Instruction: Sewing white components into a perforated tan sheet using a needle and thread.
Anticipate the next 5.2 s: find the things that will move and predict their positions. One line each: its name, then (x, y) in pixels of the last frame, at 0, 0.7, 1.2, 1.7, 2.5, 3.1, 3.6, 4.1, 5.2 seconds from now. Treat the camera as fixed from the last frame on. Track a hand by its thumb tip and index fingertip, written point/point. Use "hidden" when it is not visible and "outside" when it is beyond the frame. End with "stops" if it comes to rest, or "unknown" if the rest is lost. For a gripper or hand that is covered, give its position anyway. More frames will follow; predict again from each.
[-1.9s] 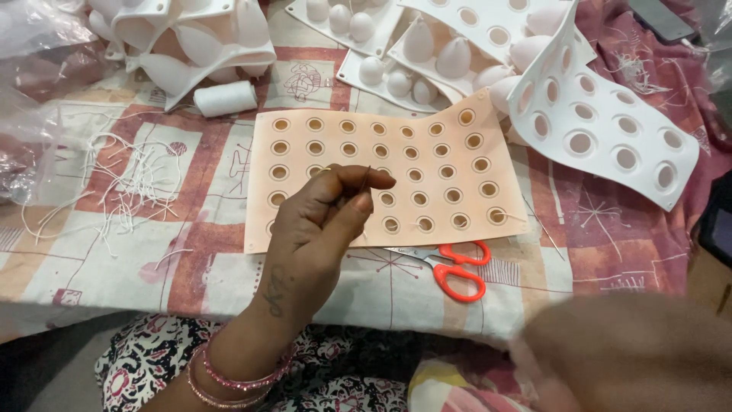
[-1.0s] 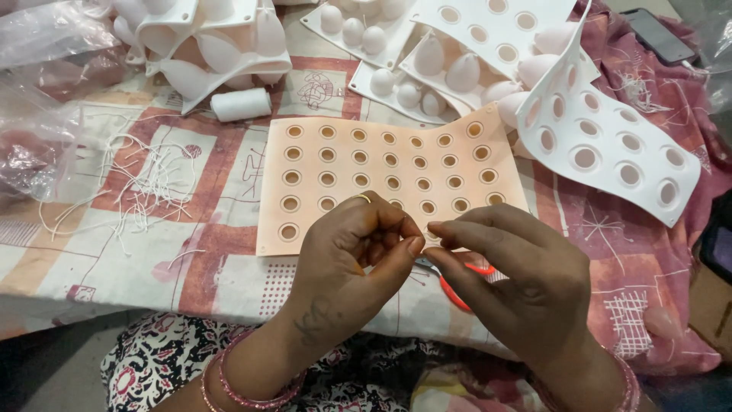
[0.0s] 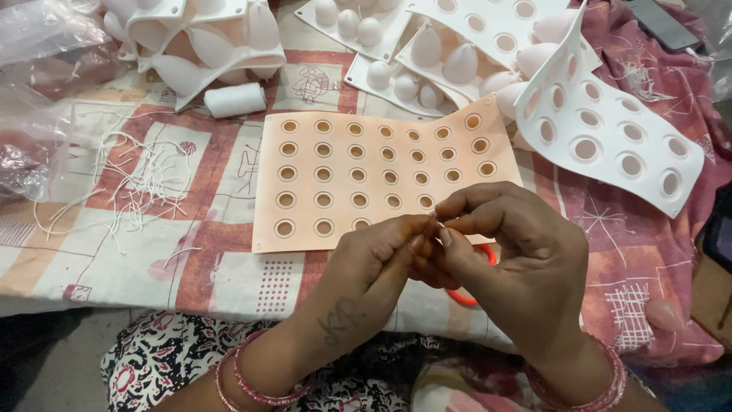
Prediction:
long metal needle: (431, 222) (434, 226) (434, 228) (434, 234) (417, 282) (408, 275) (440, 210) (452, 166) (351, 251)
short white thread piece: (440, 224) (441, 227) (441, 228) (442, 232) (441, 253) (422, 235) (409, 224) (428, 231) (373, 305)
left hand: (420, 239)/(450, 234) (425, 247)/(452, 235) (424, 249)/(447, 238) (421, 258)/(449, 230) (425, 244)/(428, 225) (410, 231)/(402, 217) (400, 228)/(397, 214) (332, 176)/(331, 159) (329, 192)/(321, 207)
right hand: (446, 237)/(453, 231) (445, 240)/(451, 237) (445, 242)/(450, 239) (451, 241)/(453, 232) (443, 241)/(426, 232) (428, 234)/(427, 222) (424, 224)/(416, 213) (429, 216)/(426, 199) (364, 293)/(352, 258)

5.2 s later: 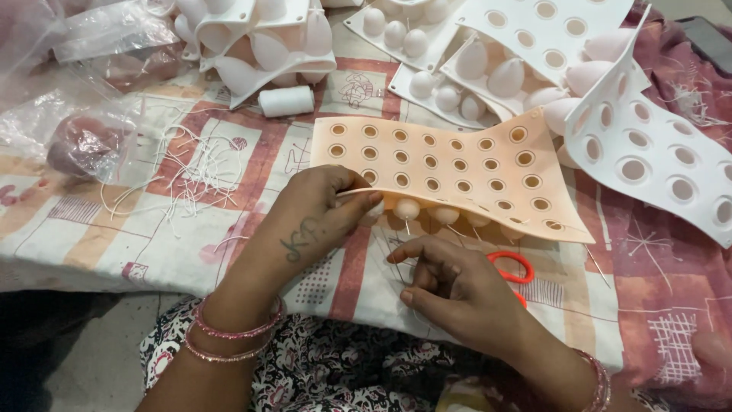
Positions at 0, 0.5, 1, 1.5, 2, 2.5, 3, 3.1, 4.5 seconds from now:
tan perforated silicone mold sheet: (440, 177) (443, 179) (444, 180) (444, 178) (446, 181) (441, 183) (446, 183) (447, 183) (436, 192)
long metal needle: (392, 256) (394, 256) (395, 255) (395, 252) (388, 242) (387, 197) (384, 214) (385, 217) (505, 183)
short white thread piece: (412, 311) (418, 316) (419, 316) (419, 314) (402, 285) (388, 262) hidden hidden hidden
left hand: (376, 198)/(366, 212) (381, 199)/(368, 208) (382, 201)/(370, 205) (383, 205)/(371, 204) (387, 220)/(375, 205) (384, 223)/(381, 212) (377, 255)/(383, 234) (371, 260)/(381, 237) (380, 224)/(374, 216)
right hand: (403, 298)/(393, 264) (404, 294)/(395, 261) (410, 291)/(396, 266) (410, 293)/(395, 268) (390, 258)/(384, 246) (438, 229)/(440, 217) (393, 224)/(393, 214) (390, 229)/(390, 223) (526, 167)/(552, 137)

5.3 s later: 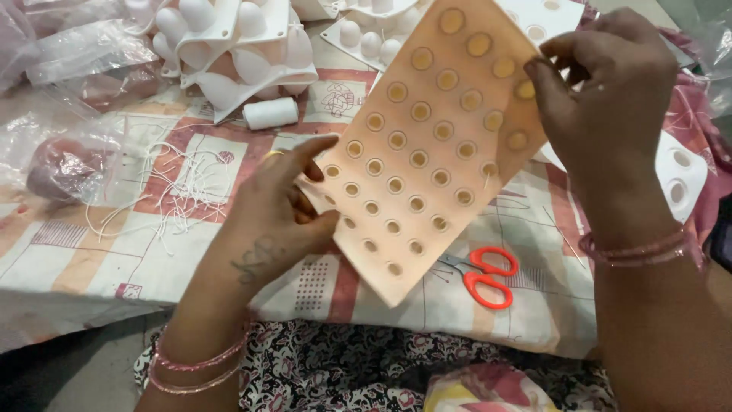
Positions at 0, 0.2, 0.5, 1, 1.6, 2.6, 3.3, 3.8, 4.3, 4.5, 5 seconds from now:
long metal needle: (468, 190) (466, 192) (464, 194) (443, 221) (440, 214) (436, 246) (448, 248) (486, 230) (466, 238) (480, 238) (470, 233)
short white thread piece: (213, 254) (213, 254) (213, 254) (213, 254) hidden (437, 237) (459, 230) (482, 239) (467, 243) (470, 238) (468, 231)
left hand: (331, 215)/(328, 131) (341, 215)/(321, 151) (215, 136)/(199, 116) (201, 251)/(189, 238) (213, 239)/(203, 241) (435, 232)/(444, 224) (436, 231)/(455, 237) (423, 223)/(440, 226) (463, 254)/(462, 251) (461, 251)/(461, 246) (459, 249)/(468, 240)
right hand: (533, 67)/(552, 56) (535, 83)/(541, 50) (482, 196)/(477, 174) (458, 229)/(453, 210) (453, 221)/(450, 203) (440, 256)/(444, 250) (470, 236)/(454, 223) (495, 222)/(477, 219) (477, 234)/(460, 236) (501, 221)/(464, 226) (478, 242)/(475, 234)

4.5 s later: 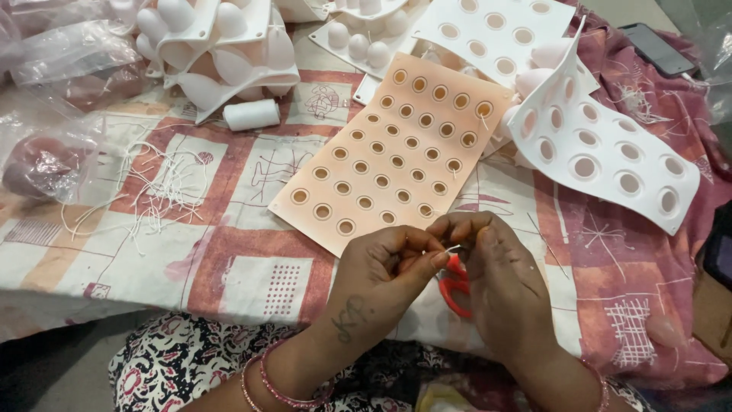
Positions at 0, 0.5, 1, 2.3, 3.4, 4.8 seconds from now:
long metal needle: (463, 247) (453, 242) (444, 253) hidden (426, 258) (425, 265)
short white thread piece: (451, 248) (448, 241) (444, 254) (455, 264) (448, 249) (449, 252)
left hand: (444, 261)/(445, 255) (440, 259)/(451, 250) (441, 264)/(445, 258) (382, 230)/(427, 215) (430, 257)/(442, 255) (438, 266)/(447, 264)
right hand: (485, 231)/(448, 235) (461, 251)/(459, 243) (452, 264)/(461, 249) (469, 273)/(468, 267) (461, 255)/(459, 249) (457, 256)/(460, 253)

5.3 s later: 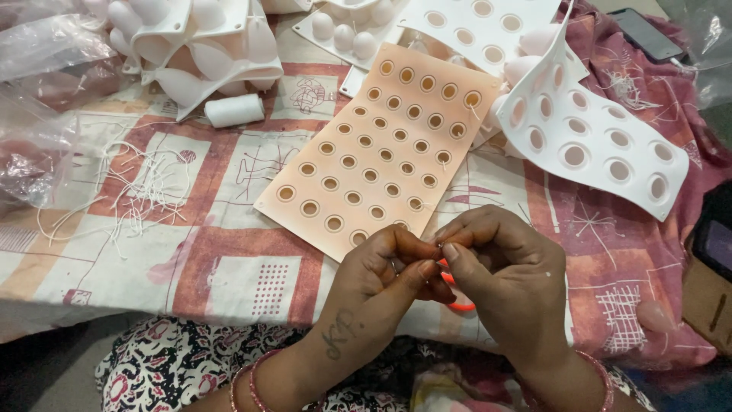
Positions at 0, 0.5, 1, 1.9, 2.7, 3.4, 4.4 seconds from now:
long metal needle: (416, 259) (415, 258) (427, 246) (410, 247) (407, 241) (467, 190) (394, 265)
short white thread piece: (440, 245) (439, 246) (430, 247) (410, 237) (405, 236) (449, 244) (416, 302)
left hand: (430, 262)/(437, 259) (430, 266)/(436, 259) (415, 247)/(418, 222) (403, 243)/(398, 233) (398, 235)/(394, 224) (381, 282)/(379, 252) (375, 217)/(373, 220)
right hand: (447, 249)/(450, 246) (448, 251)/(448, 242) (443, 247)/(438, 239) (421, 247)/(412, 235) (423, 249)/(415, 231) (461, 222)/(460, 206) (409, 297)/(400, 276)

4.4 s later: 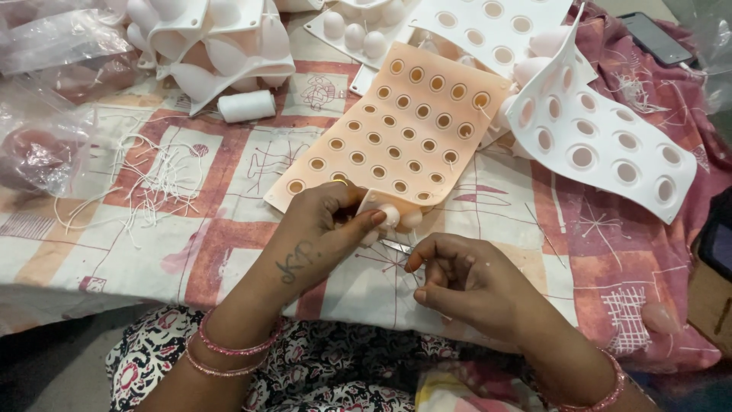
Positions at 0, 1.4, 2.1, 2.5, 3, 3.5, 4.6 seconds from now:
long metal needle: (403, 263) (408, 238) (450, 214) (448, 216) (447, 216) (449, 214) (414, 214)
short white thread piece: (424, 300) (420, 258) (418, 249) (411, 247) (413, 246) (412, 245) hidden
left hand: (384, 215)/(382, 218) (404, 273)/(410, 253) (401, 300)/(399, 281) (401, 251)/(396, 252) (390, 266)/(398, 263) (387, 260)/(394, 249) (391, 234)/(387, 230)
right hand: (417, 295)/(408, 274) (416, 239)/(418, 232) (434, 229)/(432, 226) (433, 231)/(429, 226) (432, 232)/(429, 228) (434, 229)/(428, 224) (417, 259)/(414, 243)

